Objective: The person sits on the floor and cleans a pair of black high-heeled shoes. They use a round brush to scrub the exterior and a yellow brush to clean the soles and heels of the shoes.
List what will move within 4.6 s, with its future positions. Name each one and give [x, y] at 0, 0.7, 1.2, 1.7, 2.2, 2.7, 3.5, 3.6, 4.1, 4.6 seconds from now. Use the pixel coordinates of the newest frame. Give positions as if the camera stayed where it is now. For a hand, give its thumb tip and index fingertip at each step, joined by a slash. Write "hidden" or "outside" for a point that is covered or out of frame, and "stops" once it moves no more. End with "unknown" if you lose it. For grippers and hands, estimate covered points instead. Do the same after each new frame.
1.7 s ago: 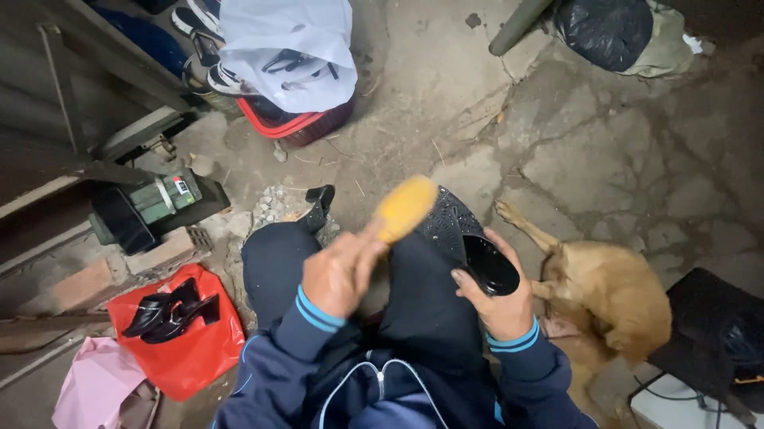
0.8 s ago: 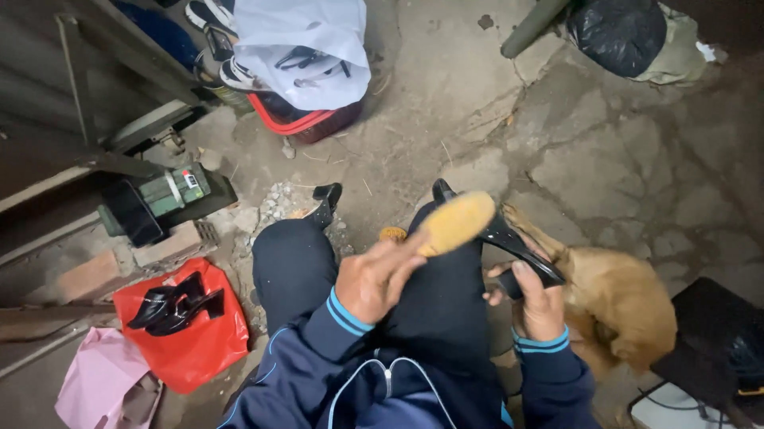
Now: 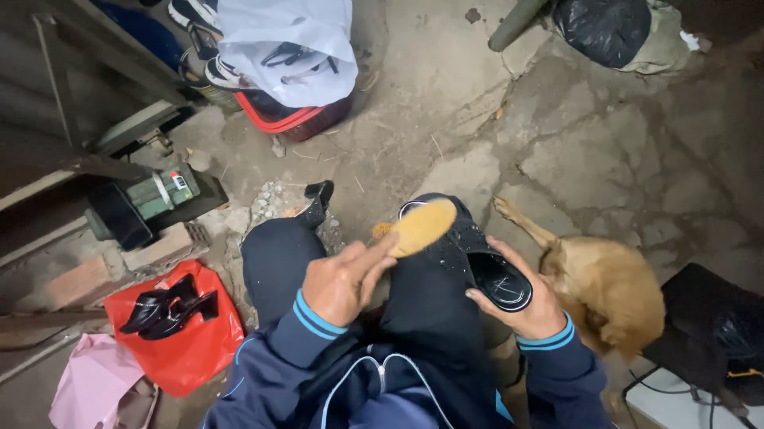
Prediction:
yellow wooden shoe brush: [415, 230] [393, 209] [473, 271] [438, 213] [488, 225] [458, 231] [443, 229] [468, 251] [406, 190] [376, 183]
black studded high-heeled mule: [472, 256] [463, 253] [440, 223] [445, 221] [440, 194] [453, 199] [464, 210] [454, 198] [462, 219] [467, 231]
left hand: [389, 263]/[395, 243] [371, 248]/[372, 223] [431, 308]/[443, 303] [417, 244]/[417, 246] [453, 266]/[459, 239] [428, 271]/[436, 248] [413, 264]/[421, 244] [431, 281]/[440, 261] [385, 230]/[385, 206] [357, 217]/[356, 192]
right hand: [468, 295]/[489, 239] [467, 293]/[486, 245] [445, 287]/[483, 236] [434, 250]/[469, 214] [511, 219]/[473, 204] [514, 220]/[486, 209] [518, 218]/[479, 211] [517, 225]/[475, 225] [520, 231]/[474, 228] [551, 246]/[498, 228]

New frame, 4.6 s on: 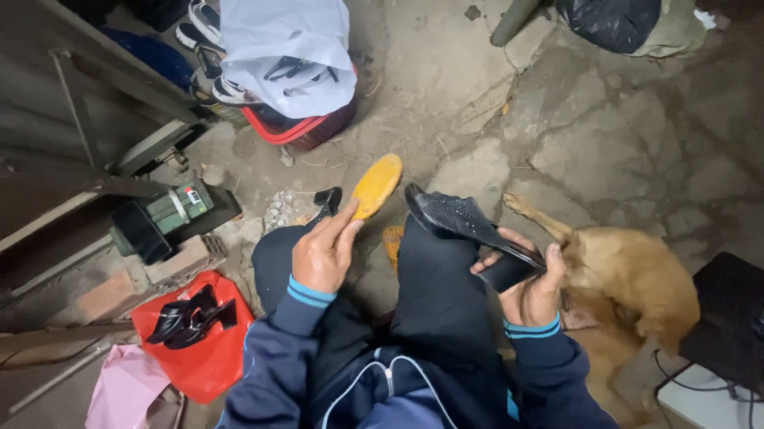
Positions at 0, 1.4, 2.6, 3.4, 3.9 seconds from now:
yellow wooden shoe brush: [374, 189] [404, 213] [388, 211] [432, 200] [408, 193]
black studded high-heeled mule: [470, 232] [451, 230] [481, 225] [473, 226] [453, 226]
left hand: [357, 224]/[354, 200] [383, 255]/[380, 229] [375, 250]/[373, 226] [437, 256]/[411, 206] [401, 235]/[391, 202]
right hand: [557, 244]/[502, 228] [496, 247]/[460, 230] [465, 244]/[475, 215] [451, 279]/[456, 250] [450, 244]/[462, 246]

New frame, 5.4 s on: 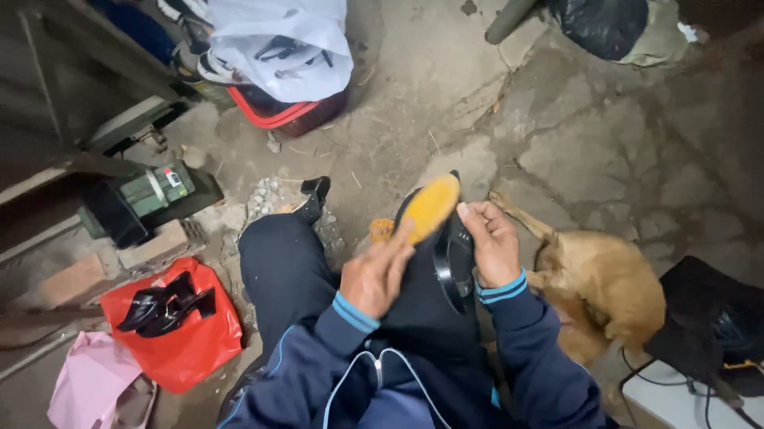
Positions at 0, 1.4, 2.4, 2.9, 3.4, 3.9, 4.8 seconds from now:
yellow wooden shoe brush: [426, 212] [398, 196] [390, 186] [416, 215] [384, 206] [400, 256] [422, 288]
black studded high-heeled mule: [455, 253] [451, 229] [443, 238] [461, 226] [456, 226] [457, 234] [440, 252]
left hand: [407, 253]/[410, 224] [399, 238]/[392, 235] [384, 229]/[379, 225] [401, 257]/[389, 217] [371, 242]/[361, 207] [369, 274]/[371, 253] [383, 298]/[399, 256]
right hand: [467, 208]/[464, 214] [461, 264]/[486, 229] [441, 263]/[428, 231] [409, 255]/[444, 266] [422, 260]/[426, 237] [405, 287]/[413, 253] [402, 315]/[403, 280]

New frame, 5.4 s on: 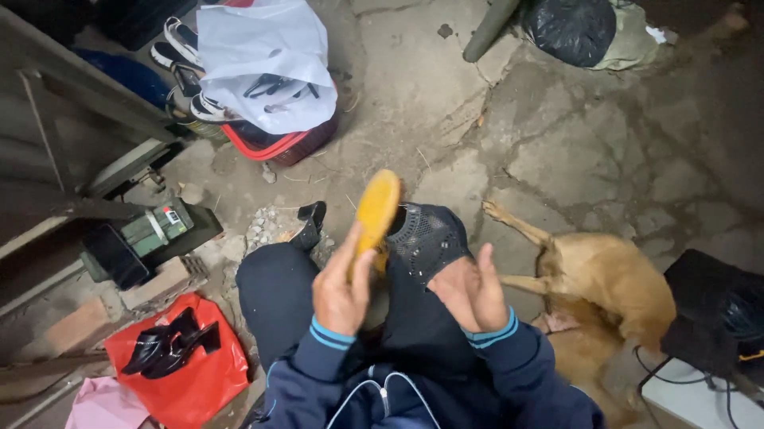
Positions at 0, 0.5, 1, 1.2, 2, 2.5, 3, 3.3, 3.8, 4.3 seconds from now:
yellow wooden shoe brush: [376, 213] [382, 216] [404, 227] [410, 234] [358, 212] [414, 277] [418, 288] [405, 265] [393, 253] [392, 245]
black studded high-heeled mule: [427, 242] [434, 236] [444, 233] [448, 231] [435, 251] [445, 248] [443, 250] [454, 250] [451, 259] [457, 257]
left hand: [369, 254]/[357, 224] [368, 256]/[365, 231] [385, 267]/[382, 257] [384, 272]/[386, 246] [340, 249]/[341, 220] [379, 313]/[389, 295] [381, 319]/[391, 284] [368, 298]/[377, 298] [365, 290]/[365, 285] [366, 278]/[367, 264]
right hand: [490, 239]/[419, 228] [498, 220]/[421, 212] [506, 200]/[440, 244] [498, 205]/[438, 235] [393, 311]/[404, 246] [394, 301]/[406, 263] [409, 300]/[403, 279] [402, 293]/[427, 290] [413, 297]/[423, 275] [410, 289]/[421, 281]

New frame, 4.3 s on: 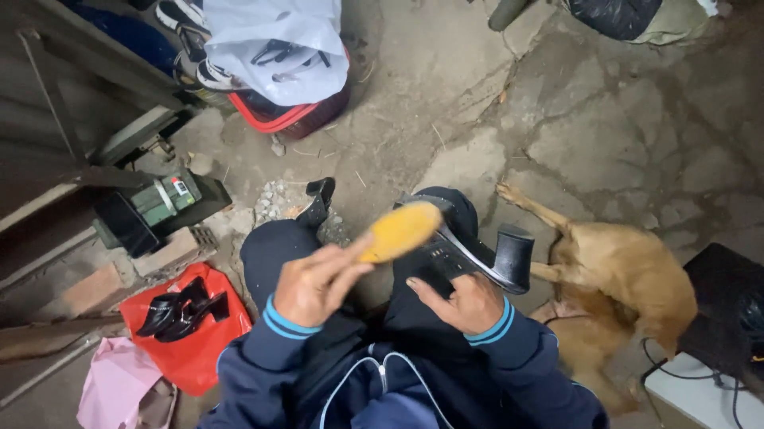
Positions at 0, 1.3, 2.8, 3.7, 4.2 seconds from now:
yellow wooden shoe brush: [398, 234] [408, 238] [443, 236] [227, 283] [316, 274]
black studded high-heeled mule: [466, 248] [477, 254] [432, 283] [453, 205] [460, 196]
left hand: [368, 267]/[369, 252] [380, 280]/[378, 250] [428, 267]/[425, 245] [240, 302]/[248, 311] [316, 289]/[316, 296]
right hand: [415, 279]/[426, 270] [434, 285]/[436, 249] [426, 281]/[430, 278] [440, 237]/[472, 204] [451, 227]/[478, 204]

